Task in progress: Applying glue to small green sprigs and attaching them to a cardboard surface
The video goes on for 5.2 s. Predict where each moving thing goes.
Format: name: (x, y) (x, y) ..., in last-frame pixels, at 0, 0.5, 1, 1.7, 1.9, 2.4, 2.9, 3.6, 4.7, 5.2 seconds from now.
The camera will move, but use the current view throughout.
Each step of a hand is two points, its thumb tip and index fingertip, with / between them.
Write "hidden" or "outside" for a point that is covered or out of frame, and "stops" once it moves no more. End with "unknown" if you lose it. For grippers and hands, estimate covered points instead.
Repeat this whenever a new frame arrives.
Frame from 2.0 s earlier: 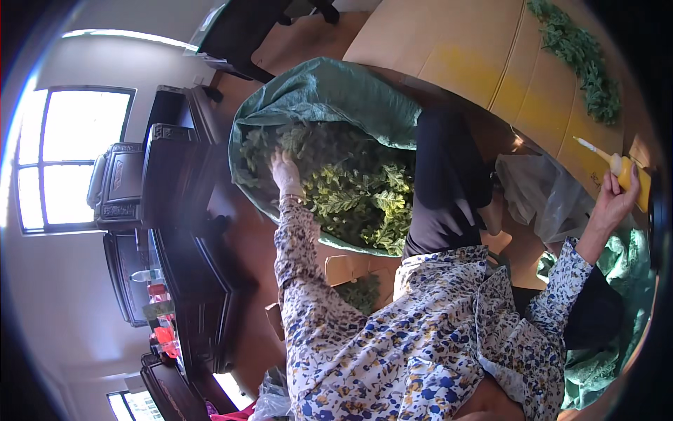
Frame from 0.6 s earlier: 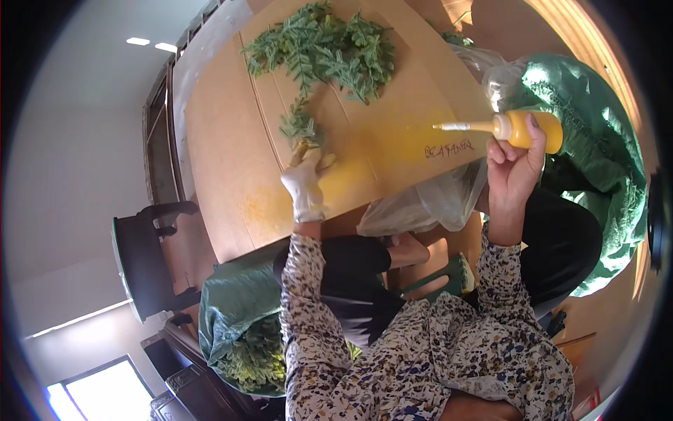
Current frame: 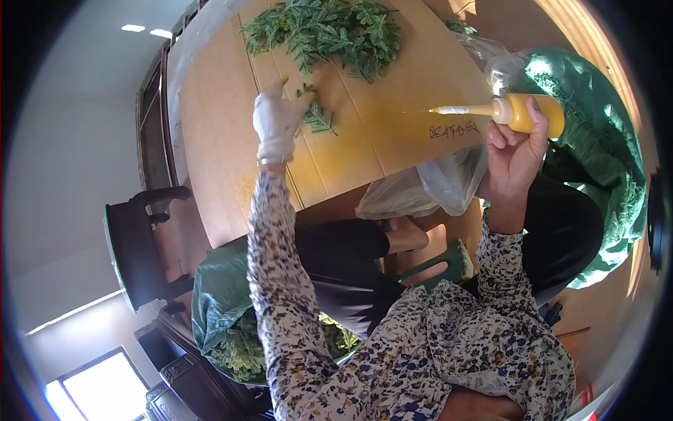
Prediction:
yellow squeeze bottle with needle tip: (526, 114) (531, 117) (502, 98) (405, 98) (405, 98) (408, 98) (469, 111) (456, 115) (484, 110) (499, 112)
small green sprig: (306, 94) (222, 69) (391, 150) (372, 154) (372, 154) (377, 158) (383, 155) (380, 154) hidden hidden
small green sprig: (319, 119) (294, 84) stops
left hand: (289, 94)/(281, 80) (218, 80)/(220, 72) (366, 161)/(366, 153) (341, 184)/(337, 177) (383, 170)/(381, 161) (384, 173)/(367, 153) (386, 170)/(369, 150) (384, 167)/(369, 150) unknown
right hand: (536, 105)/(523, 97) (542, 106)/(529, 99) (510, 89)/(496, 85) (392, 98)/(383, 104) (392, 99)/(382, 106) (403, 97)/(393, 98) (453, 106)/(444, 109) (431, 114)/(434, 114) (464, 103)/(468, 105) (482, 103)/(486, 104)

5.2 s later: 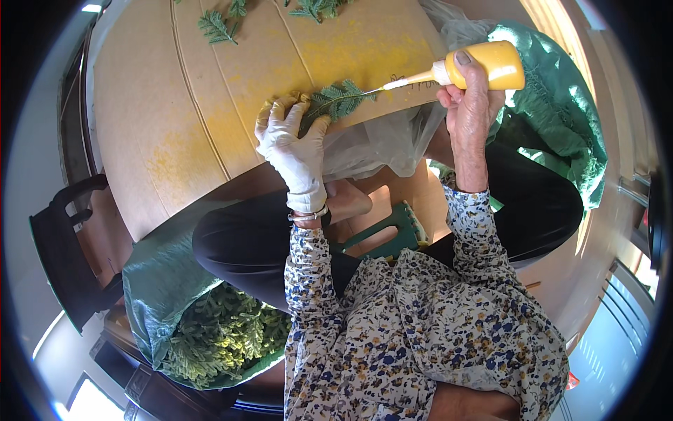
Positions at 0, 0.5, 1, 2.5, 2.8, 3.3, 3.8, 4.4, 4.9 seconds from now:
yellow squeeze bottle with needle tip: (484, 67) (500, 56) (451, 38) (495, 84) (509, 95) (510, 93) (490, 86) (476, 64) (418, 54)
small green sprig: hidden (240, 175) (183, 364) hidden hidden hidden hidden hidden hidden
small green sprig: (218, 27) (218, 27) (218, 27) (218, 27) (237, 36) (262, 93) (308, 98) (318, 98) (318, 102)
right hand: (466, 54)/(467, 57) (492, 43)/(480, 40) (440, 26)/(426, 32) (496, 72)/(481, 66) (516, 84)/(501, 78) (516, 82)/(501, 74) (494, 73)/(479, 71) (472, 52)/(459, 53) (386, 49)/(385, 51)

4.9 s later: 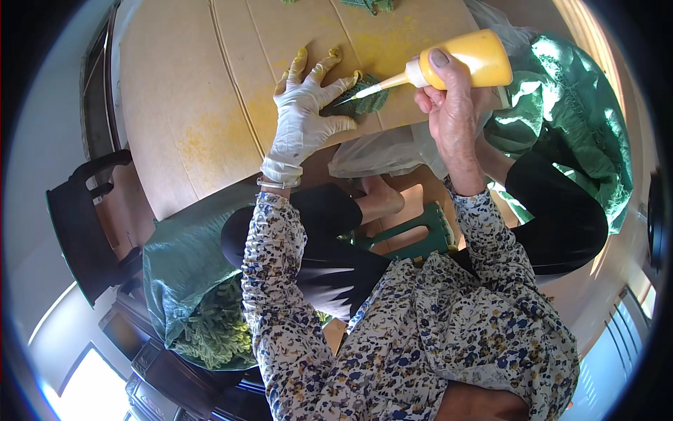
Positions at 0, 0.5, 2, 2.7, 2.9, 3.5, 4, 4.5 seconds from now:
yellow squeeze bottle with needle tip: (465, 62) (456, 62) (514, 73) (532, 61) (514, 55) (529, 79) (555, 108) (560, 113)
small green sprig: (360, 97) (359, 96) (361, 94) (242, 160) (170, 304) hidden hidden hidden
left hand: (359, 129)/(357, 77) (357, 125)/(353, 77) (353, 124)/(350, 82) (249, 194)/(237, 193) (194, 313)/(184, 318) (196, 335)/(183, 334) (255, 46)/(220, 43) (257, 53)/(235, 32)
right hand: (435, 54)/(433, 54) (427, 55)/(424, 56) (497, 57)/(493, 61) (523, 47)/(509, 43) (505, 40)/(492, 41) (523, 66)/(513, 64) (559, 95)/(545, 87) (566, 103)/(552, 95)

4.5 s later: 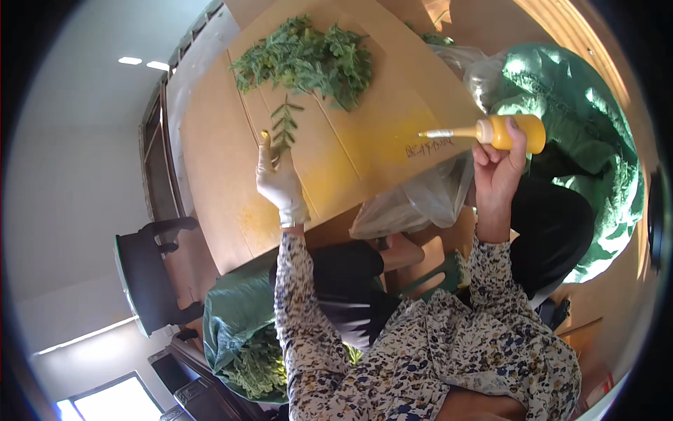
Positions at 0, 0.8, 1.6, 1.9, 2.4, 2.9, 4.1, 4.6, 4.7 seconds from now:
yellow squeeze bottle with needle tip: (514, 134) (463, 123) (415, 120) (416, 122) (421, 122) (425, 117) (464, 102) (437, 107) (443, 104)
small green sprig: (284, 124) (355, 163) (363, 164) stops
left hand: (286, 150)/(267, 136) (322, 175)/(316, 167) (363, 178)/(346, 162) (364, 178)/(347, 162) (357, 178)/(344, 163) (356, 180)/(342, 165) (353, 183)/(339, 169) stops
right hand: (515, 121)/(504, 119) (455, 113)/(452, 119) (391, 123)/(395, 123) (392, 125)/(398, 123) (398, 119)/(405, 121) (403, 116)/(410, 119) (447, 96)/(452, 99) (417, 105)/(423, 109) (422, 102)/(430, 106)

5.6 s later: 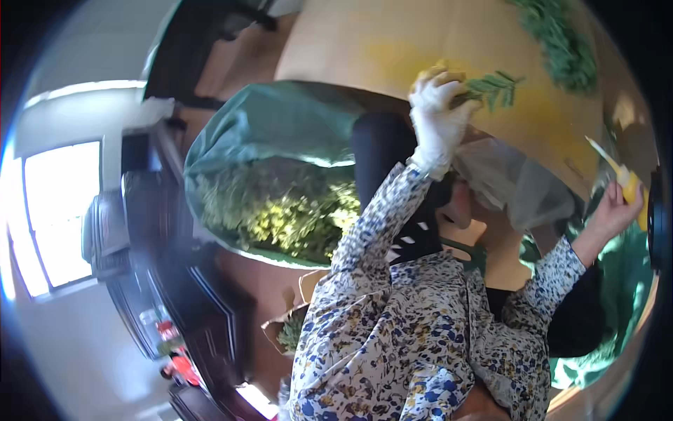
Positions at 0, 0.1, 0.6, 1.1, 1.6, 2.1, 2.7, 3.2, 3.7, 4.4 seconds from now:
yellow squeeze bottle with needle tip: (633, 196) (632, 178) (611, 146) (625, 200) (622, 203) (621, 199) (624, 193) (617, 162) (599, 139) (613, 152)
small green sprig: (492, 88) (344, 90) hidden hidden hidden hidden hidden hidden hidden hidden
small green sprig: hidden hidden hidden hidden hidden (545, 74) (526, 112) stops
small green sprig: hidden hidden hidden hidden outside (493, 17) stops
left hand: (461, 103)/(453, 91) (334, 119)/(326, 115) (227, 171)/(200, 173) (548, 34)/(568, 35) outside (546, 81)/(556, 80) (494, 103)/(495, 94) (521, 123)/(514, 94) stops
right hand: (639, 182)/(632, 173) (636, 165)/(627, 156) (625, 155)/(611, 133) (637, 208)/(629, 189) (631, 208)/(624, 191) (633, 206)/(625, 188) (633, 197)/(620, 175) (608, 141)/(601, 140) (581, 118)/(578, 119) (597, 130)/(597, 137)

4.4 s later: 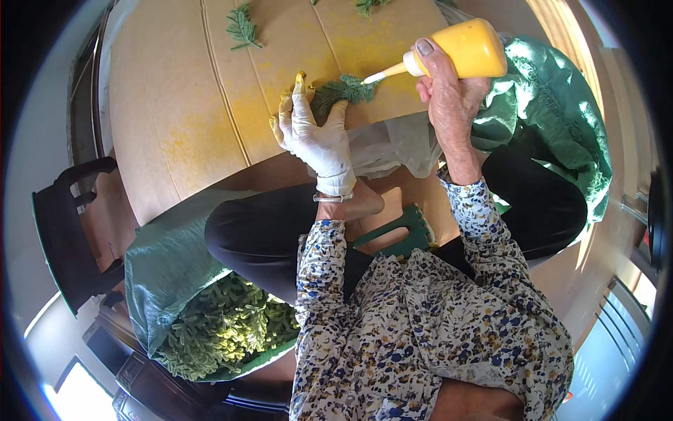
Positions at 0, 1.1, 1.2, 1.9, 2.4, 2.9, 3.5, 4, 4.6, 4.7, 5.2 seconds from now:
yellow squeeze bottle with needle tip: (459, 52) (502, 63) (501, 65) (509, 63) (482, 43) (497, 63) (521, 81) (511, 77) (452, 43) (444, 38) (409, 31)
small green sprig: (344, 93) (341, 93) (341, 92) (337, 95) (175, 354) hidden hidden hidden hidden hidden hidden
small green sprig: (243, 28) (243, 28) (243, 28) (243, 28) (243, 28) (243, 28) (308, 76) (318, 80) (332, 78) (334, 80) (337, 82)
left hand: (343, 102)/(308, 87) (340, 106)/(308, 84) (341, 106)/(311, 83) (333, 109)/(317, 95) (180, 353)/(176, 372) (193, 137)/(201, 99) (301, 89)/(296, 58) (286, 100)/(271, 81) (321, 95)/(304, 70) (322, 97)/(307, 71) (328, 99)/(311, 72)
right hand: (421, 46)/(428, 52) (475, 45)/(477, 50) (476, 48)/(477, 53) (484, 46)/(488, 49) (460, 26)/(454, 27) (490, 46)/(484, 45) (518, 68)/(507, 59) (507, 62)/(494, 57) (427, 30)/(427, 34) (415, 27)/(417, 31) (367, 31)/(377, 34)

